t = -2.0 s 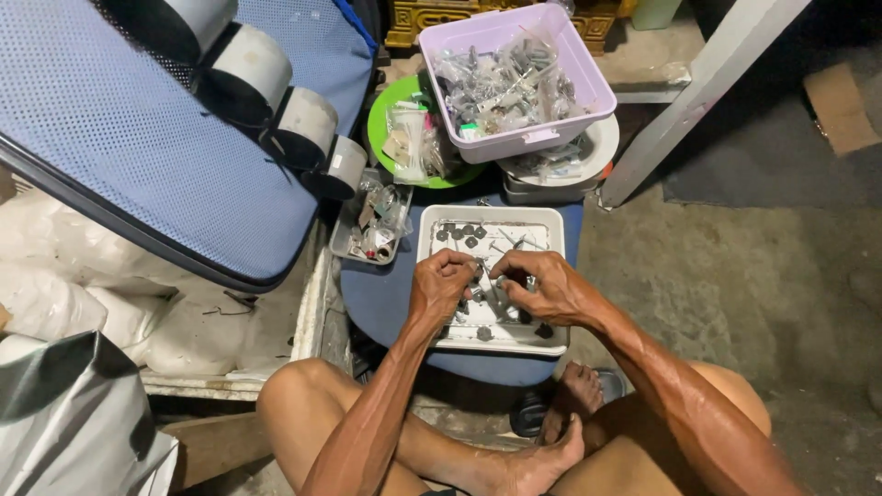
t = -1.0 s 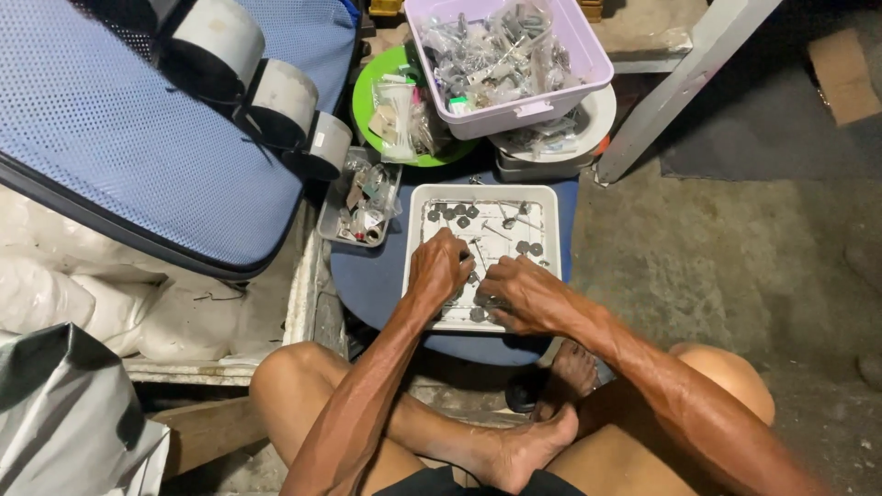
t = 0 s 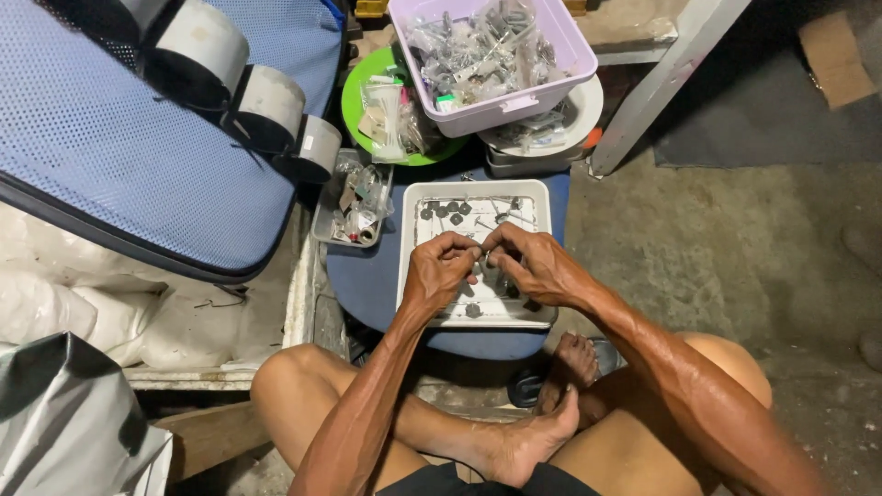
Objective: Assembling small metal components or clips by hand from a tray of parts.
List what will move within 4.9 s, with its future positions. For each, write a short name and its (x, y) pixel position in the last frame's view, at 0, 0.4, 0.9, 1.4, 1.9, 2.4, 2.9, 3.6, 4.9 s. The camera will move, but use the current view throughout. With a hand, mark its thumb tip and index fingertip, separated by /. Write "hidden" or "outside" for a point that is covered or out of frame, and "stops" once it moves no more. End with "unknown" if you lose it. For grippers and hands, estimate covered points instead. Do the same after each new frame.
metal roofing nail: (487, 256) (507, 223) hidden hidden hidden hidden hidden hidden hidden
dark rubber washer: (480, 252) (507, 223) hidden hidden hidden hidden hidden hidden hidden
metal roofing nail: hidden hidden (482, 264) (463, 263) (505, 221) hidden hidden hidden hidden
dark rubber washer: hidden hidden hidden hidden hidden hidden hidden (457, 258) (487, 253)
left hand: (475, 254)/(479, 248) (461, 252)/(462, 247) (453, 271)/(453, 266) (453, 250)/(446, 243) (450, 272)/(453, 258) (469, 265)/(463, 256) (463, 279)/(460, 264) (452, 259)/(456, 258) (480, 256)/(484, 251)
right hand: (494, 261)/(488, 253) (510, 223)/(507, 207) (489, 276)/(484, 262) (470, 276)/(461, 258) (509, 232)/(515, 221) (475, 271)/(465, 255) (519, 223)/(511, 202) (508, 262)/(502, 260) (492, 265)/(490, 251)

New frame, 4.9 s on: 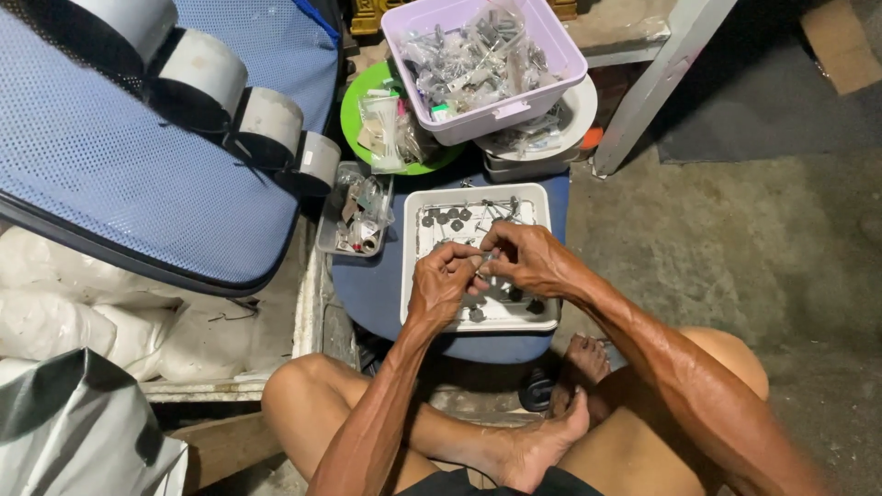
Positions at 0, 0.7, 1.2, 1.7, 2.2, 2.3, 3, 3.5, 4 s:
metal roofing nail: hidden hidden hidden (490, 243) (498, 243) (498, 238) (501, 214) hidden hidden
dark rubber washer: hidden hidden hidden (469, 230) (487, 246) (492, 240) hidden hidden hidden
left hand: (478, 261)/(482, 256) (444, 253)/(449, 243) (454, 230)/(456, 229) (466, 233)/(469, 230) (482, 250)/(491, 241) (484, 249)/(494, 245) (469, 234)/(476, 220) (463, 276)/(471, 268) (511, 306)/(515, 303)
right hand: (490, 269)/(488, 255) (513, 268)/(503, 269) (518, 237)/(520, 235) (496, 248)/(500, 249) (502, 248)/(500, 250) (504, 246)/(502, 238) (501, 222)/(501, 189) (517, 263)/(509, 250) (523, 235)/(517, 230)

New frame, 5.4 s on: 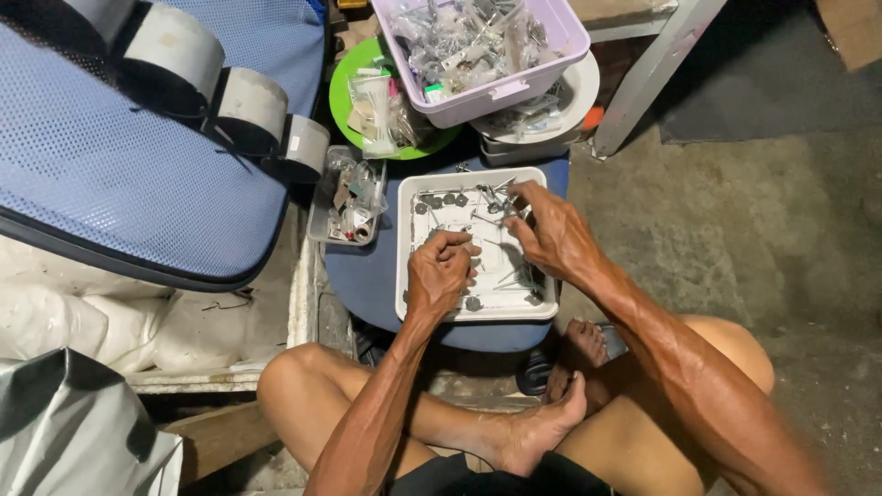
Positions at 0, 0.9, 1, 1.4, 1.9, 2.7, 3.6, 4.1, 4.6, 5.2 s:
metal roofing nail: hidden hidden (492, 245) (492, 241) (486, 243) (514, 213) hidden hidden hidden hidden
dark rubber washer: hidden hidden hidden hidden (473, 236) (514, 213) hidden hidden hidden hidden
metal roofing nail: hidden hidden hidden hidden hidden hidden (518, 227) (514, 218) (516, 225) (498, 237)
left hand: (465, 251)/(472, 240) (421, 225)/(424, 230) (418, 224)/(419, 228) (421, 215)/(422, 215) (464, 239)/(469, 235) (486, 248)/(492, 236) (524, 293)/(522, 289) (528, 290)/(524, 285) (530, 284)/(525, 279) (477, 233)/(484, 233)
right hand: (510, 225)/(504, 194) (506, 268)/(507, 266) (507, 262)/(508, 257) (508, 252)/(508, 248) (497, 250)/(495, 249) (513, 224)/(510, 206) (525, 229)/(527, 230) (523, 215)/(524, 215) (531, 223)/(526, 213) (511, 240)/(504, 234)

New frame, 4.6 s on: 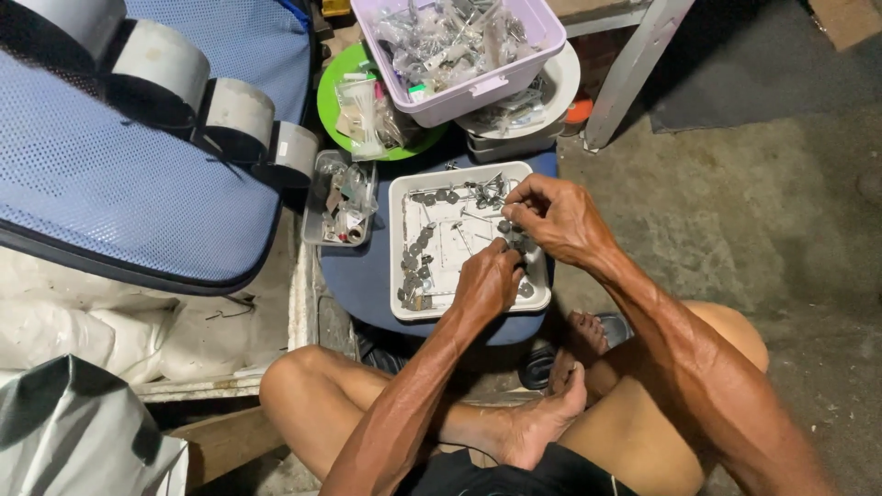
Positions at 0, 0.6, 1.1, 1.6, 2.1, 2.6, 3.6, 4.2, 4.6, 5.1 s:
metal roofing nail: (500, 216) (482, 228) (478, 229) (485, 225) hidden hidden hidden hidden hidden hidden
left hand: (521, 275)/(516, 271) (463, 226)/(471, 226) (462, 228)/(468, 225) (475, 230)/(482, 224) (423, 216)/(429, 210) (430, 210)/(424, 210) (453, 228)/(454, 226) (460, 230)/(462, 226) (436, 204)/(438, 197) (444, 206)/(441, 203)
right hand: (514, 214)/(509, 204) (495, 231)/(488, 225) (491, 233)/(486, 229) (489, 234)/(481, 218) (514, 205)/(503, 187) (502, 243)/(497, 232) (472, 223)/(468, 216) (478, 229)/(463, 207) (489, 213)/(470, 202) (493, 219)/(487, 218)

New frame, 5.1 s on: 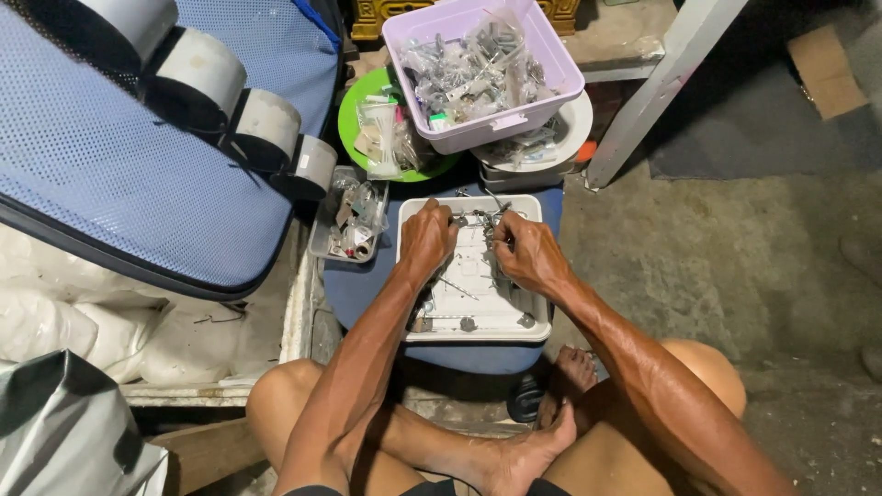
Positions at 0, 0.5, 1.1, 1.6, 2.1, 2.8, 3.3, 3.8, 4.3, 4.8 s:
dark rubber washer: hidden (459, 224) (478, 241) (482, 240) hidden hidden hidden hidden hidden hidden
dark rubber washer: hidden hidden hidden hidden hidden (427, 252) (454, 256) (476, 267) hidden hidden
metal roofing nail: hidden hidden hidden hidden hidden hidden (471, 259) (478, 266) (490, 243) hidden
left hand: (451, 228)/(448, 225) (453, 225)/(452, 225) (476, 247)/(479, 243) (477, 245)/(481, 238) (422, 267)/(423, 263) (425, 255)/(427, 255) (449, 261)/(451, 256) (467, 274)/(473, 270) (450, 259)/(460, 249) (418, 271)/(426, 264)
right hand: (500, 245)/(495, 244) (498, 240)/(486, 236) (492, 242)/(483, 238) (491, 255)/(479, 234) (501, 253)/(491, 245) (515, 293)/(505, 276) (477, 265)/(481, 268) (484, 267)/(482, 262) (496, 252)/(497, 244) (506, 298)/(489, 275)

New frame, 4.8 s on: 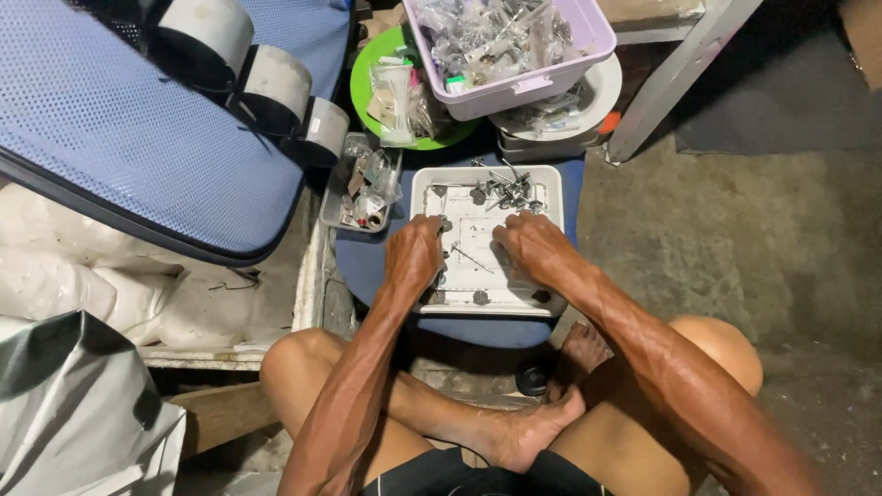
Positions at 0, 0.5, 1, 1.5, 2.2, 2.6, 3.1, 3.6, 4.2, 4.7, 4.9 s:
metal roofing nail: hidden (501, 226) (508, 237) (497, 235) (491, 236) (520, 198) hidden hidden hidden hidden hidden
dark rubber washer: hidden hidden hidden (471, 230) (487, 236) (520, 198) hidden hidden hidden hidden hidden
metal roofing nail: hidden hidden hidden hidden hidden hidden hidden (536, 225) (539, 225) (520, 236) (518, 228)
left hand: (432, 244)/(440, 237) (442, 232)/(444, 228) (445, 230)/(443, 230) (469, 232)/(471, 222) (484, 238)/(487, 234) (477, 223)/(480, 212) (431, 228)/(436, 221) (510, 259)/(511, 260) (520, 241)/(525, 239) (499, 227)/(503, 224) (505, 230)/(510, 228)
right hand: (522, 273)/(505, 249) (507, 231)/(505, 216) (513, 240)/(516, 228) (503, 238)/(497, 228) (498, 239)/(489, 225) (526, 207)/(520, 186) (539, 235)/(536, 244) (551, 235)/(554, 234) (551, 225)/(557, 230) (528, 237)/(538, 244) (527, 240)/(537, 245)

